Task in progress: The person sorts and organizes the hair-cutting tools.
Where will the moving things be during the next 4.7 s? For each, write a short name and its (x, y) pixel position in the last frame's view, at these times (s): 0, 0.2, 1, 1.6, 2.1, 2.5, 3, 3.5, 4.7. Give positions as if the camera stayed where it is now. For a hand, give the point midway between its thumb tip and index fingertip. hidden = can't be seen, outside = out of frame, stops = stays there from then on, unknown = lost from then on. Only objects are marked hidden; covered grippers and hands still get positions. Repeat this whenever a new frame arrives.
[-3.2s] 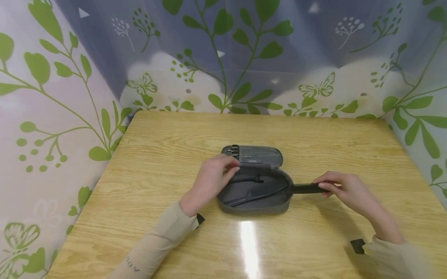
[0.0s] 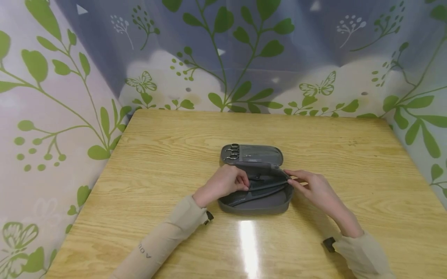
gray zippered tool case: (254, 181) (254, 180) (254, 180) (253, 179) (253, 175) stops
left hand: (247, 186) (247, 174) (224, 150) (224, 153) (225, 151) (229, 150) (230, 151) (230, 152) (228, 157)
right hand: (284, 174) (284, 172) (281, 151) (276, 149) (278, 143) (278, 137) (275, 133) (277, 131) (280, 148)

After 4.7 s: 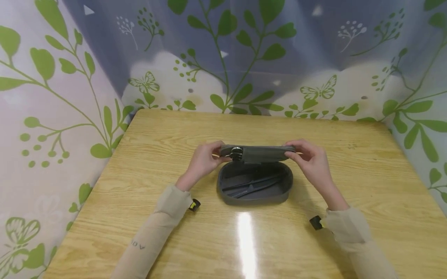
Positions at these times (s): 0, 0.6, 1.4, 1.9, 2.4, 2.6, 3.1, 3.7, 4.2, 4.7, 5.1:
left hand: (229, 158) (230, 164) (228, 168) (226, 170) (242, 174) (255, 179) (261, 183) (259, 179) (259, 180) unknown
right hand: (281, 149) (283, 172) (282, 187) (280, 191) (280, 181) (282, 161) (270, 157) (277, 159) (283, 161) (286, 166) (287, 168)

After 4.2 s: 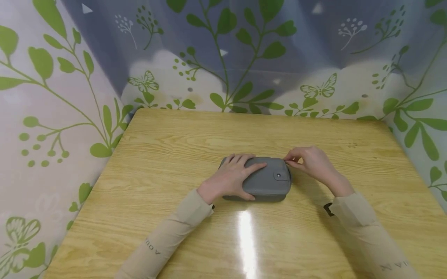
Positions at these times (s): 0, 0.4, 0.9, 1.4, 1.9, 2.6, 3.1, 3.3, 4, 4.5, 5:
right hand: (283, 160) (286, 165) (287, 167) (288, 169) (287, 169) (285, 165) (287, 170) (288, 172) (290, 180) (290, 184) (288, 187)

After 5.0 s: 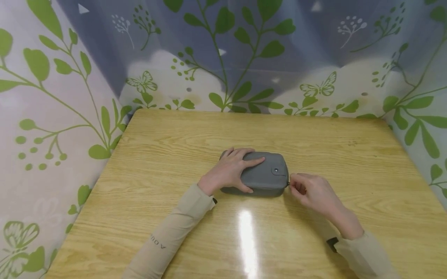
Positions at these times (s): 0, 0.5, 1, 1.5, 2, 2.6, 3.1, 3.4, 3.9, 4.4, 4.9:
right hand: (289, 187) (288, 189) (283, 193) (275, 195) (269, 195) (268, 196) (273, 185) (271, 179) (267, 185) stops

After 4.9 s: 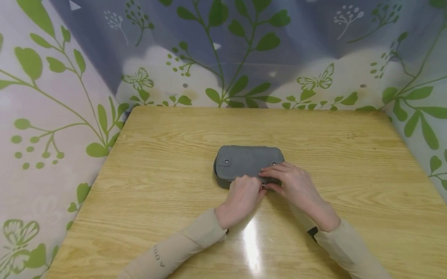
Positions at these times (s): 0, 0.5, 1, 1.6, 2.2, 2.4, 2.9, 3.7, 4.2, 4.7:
left hand: (259, 190) (252, 189) (247, 188) (239, 188) (228, 187) (227, 187) (219, 182) stops

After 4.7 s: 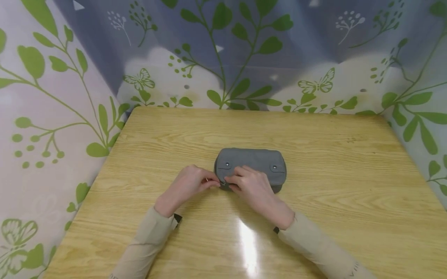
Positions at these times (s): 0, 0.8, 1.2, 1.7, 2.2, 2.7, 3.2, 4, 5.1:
left hand: (220, 182) (214, 172) (213, 168) (215, 157) (216, 151) (220, 149) stops
right hand: (228, 180) (229, 178) (229, 179) (229, 182) (229, 182) (229, 183) (228, 183) (229, 182) (237, 160)

